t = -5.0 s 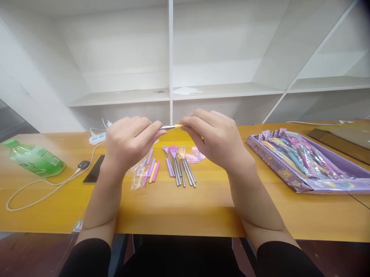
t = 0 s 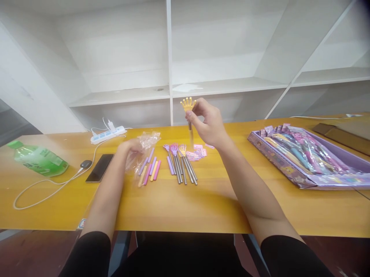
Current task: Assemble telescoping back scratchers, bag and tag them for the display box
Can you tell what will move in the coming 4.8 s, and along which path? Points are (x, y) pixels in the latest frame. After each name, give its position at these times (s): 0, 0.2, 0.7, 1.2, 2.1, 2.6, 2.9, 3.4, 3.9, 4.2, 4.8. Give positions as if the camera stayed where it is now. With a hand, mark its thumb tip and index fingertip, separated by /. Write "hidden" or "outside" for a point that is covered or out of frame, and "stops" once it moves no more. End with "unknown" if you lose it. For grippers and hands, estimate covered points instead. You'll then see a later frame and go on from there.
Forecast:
yellow telescoping back scratcher: (190, 126) (182, 126) (184, 128) (188, 126) (189, 128) (187, 138) (188, 139) (199, 147) (201, 149) (202, 148) (207, 148)
clear plastic sleeve bag: hidden hidden hidden (127, 120) (112, 86) (84, 88) (86, 93) (87, 100) (91, 104) (94, 101) (99, 92)
right hand: (186, 112)/(191, 115) (184, 112)/(190, 117) (182, 114)/(188, 118) (177, 113)/(181, 117) (169, 126)/(172, 129) (178, 130)/(183, 146) (175, 130)/(181, 148) (177, 129)/(182, 146) (174, 132)/(183, 149) (174, 129)/(182, 147) (176, 134)/(187, 149)

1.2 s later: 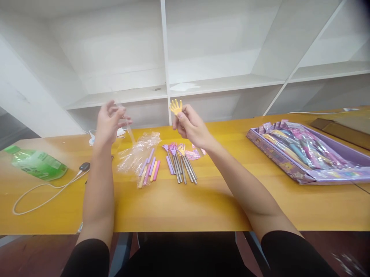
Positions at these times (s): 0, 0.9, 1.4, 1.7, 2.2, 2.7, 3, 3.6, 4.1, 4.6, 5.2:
yellow telescoping back scratcher: (185, 125) (187, 128) (184, 138) (186, 139) (197, 147) (199, 149) (199, 147) (205, 147) (203, 149) (172, 139) (164, 129)
clear plastic sleeve bag: (125, 122) (107, 88) (78, 91) (80, 95) (82, 102) (86, 107) (89, 103) (94, 95) (103, 79) (91, 79) (97, 71)
left hand: (126, 109)/(116, 101) (165, 131)/(164, 122) (156, 118)/(152, 119) (160, 121)/(157, 121) (160, 122)/(159, 119) (166, 126)/(164, 121) (163, 121)/(162, 117) (163, 118)/(164, 122) (171, 124)/(171, 124) (152, 114)/(148, 111) (144, 109)/(144, 111)
right hand: (174, 113)/(178, 117) (166, 126)/(170, 129) (175, 130)/(180, 146) (172, 130)/(179, 148) (174, 129)/(180, 146) (172, 132)/(181, 149) (172, 130)/(180, 147) (173, 134)/(185, 149) (171, 136)/(183, 150) (173, 146)/(180, 146) (175, 140)/(178, 145)

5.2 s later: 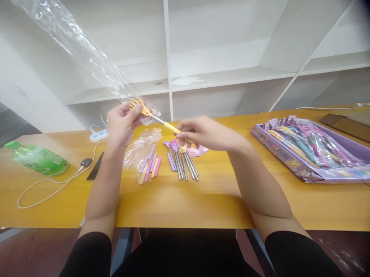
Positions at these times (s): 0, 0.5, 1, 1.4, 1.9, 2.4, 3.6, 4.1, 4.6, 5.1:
yellow telescoping back scratcher: (165, 124) (170, 122) (171, 121) (166, 120) (171, 116) (172, 113) (182, 117) (176, 112) (171, 113) (171, 113)
clear plastic sleeve bag: (92, 60) (79, 62) (83, 66) (83, 73) (83, 70) (83, 72) (127, 104) (132, 97) (129, 96) (128, 94)
left hand: (144, 103)/(144, 105) (125, 92)/(138, 101) (128, 93)/(139, 100) (121, 91)/(133, 99) (130, 96)/(136, 93) (128, 93)/(137, 101) (136, 114)/(136, 96) (135, 103)/(143, 96) (122, 96)/(141, 95) (123, 95)/(139, 95)
right hand: (177, 136)/(179, 141) (182, 134)/(186, 138) (180, 134)/(186, 139) (174, 136)/(181, 140) (180, 126)/(189, 138) (181, 122)/(188, 130) (196, 120)/(194, 129) (188, 118)/(186, 125) (186, 120)/(186, 128) (184, 120)/(185, 128)

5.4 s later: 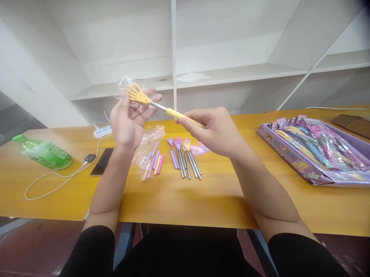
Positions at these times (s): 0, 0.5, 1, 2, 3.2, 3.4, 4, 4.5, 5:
yellow telescoping back scratcher: (166, 110) (170, 113) (169, 113) (147, 108) (127, 105) (137, 106) (155, 101) (160, 97) (156, 99)
clear plastic sleeve bag: (132, 91) (139, 98) (145, 104) (123, 103) (132, 106) (140, 107) (150, 90) (150, 77) (147, 79)
left hand: (130, 89)/(144, 90) (126, 85)/(153, 102) (152, 97)/(163, 112) (155, 98)/(169, 112) (160, 110)/(162, 134) (162, 114)/(161, 138) (176, 121)/(175, 119) (185, 142)/(186, 121) (181, 143)/(183, 134)
right hand: (177, 120)/(180, 132) (181, 122)/(186, 132) (181, 121)/(190, 134) (182, 118)/(188, 117) (184, 119)/(180, 119) (179, 131)/(170, 122) (175, 135)/(178, 136) (174, 134)/(183, 129) (172, 138)/(188, 139)

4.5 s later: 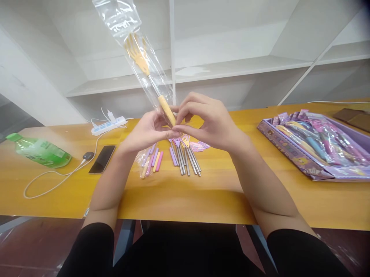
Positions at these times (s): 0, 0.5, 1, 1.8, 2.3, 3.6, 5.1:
yellow telescoping back scratcher: (156, 91) (152, 94) (149, 93) (168, 125) (167, 149) (167, 157) (167, 157)
clear plastic sleeve bag: (145, 69) (142, 71) (142, 75) (166, 111) (167, 143) (167, 148) (168, 146)
left hand: (183, 139)/(184, 117) (179, 140)/(181, 130) (176, 135)/(178, 129) (170, 144)/(169, 135) (162, 115)/(165, 104) (169, 114)/(160, 133) (165, 111)/(172, 118)
right hand: (172, 130)/(181, 125) (169, 135)/(186, 135) (171, 129)/(179, 134) (171, 141)/(177, 143) (168, 166)/(173, 161) (171, 117)/(172, 113) (193, 121)/(195, 124)

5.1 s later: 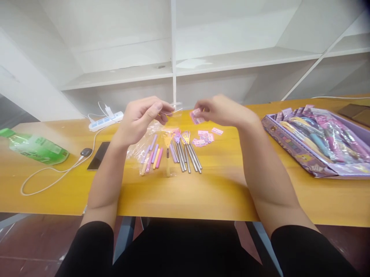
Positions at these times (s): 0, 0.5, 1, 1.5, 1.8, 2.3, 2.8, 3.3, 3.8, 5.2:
pink paper tag: (197, 116) (182, 104) (175, 115) (176, 118) (178, 119) (174, 126) (173, 128) (172, 126) (172, 126) (178, 121)
left hand: (165, 104)/(172, 113) (160, 100)/(174, 112) (160, 100)/(177, 112) (161, 102)/(178, 112) (161, 102)/(178, 113) (157, 101)/(177, 111) (171, 113)/(179, 113) (172, 139)/(177, 107) (175, 139)/(179, 119) (172, 129)/(171, 124)
right hand: (195, 116)/(196, 119) (186, 100)/(183, 97) (182, 109)/(173, 106) (184, 107)/(172, 113) (184, 109)/(171, 115) (179, 119)/(169, 119) (177, 120)/(177, 115) (178, 120)/(175, 123) (179, 132)/(177, 132) (173, 125)/(177, 120)

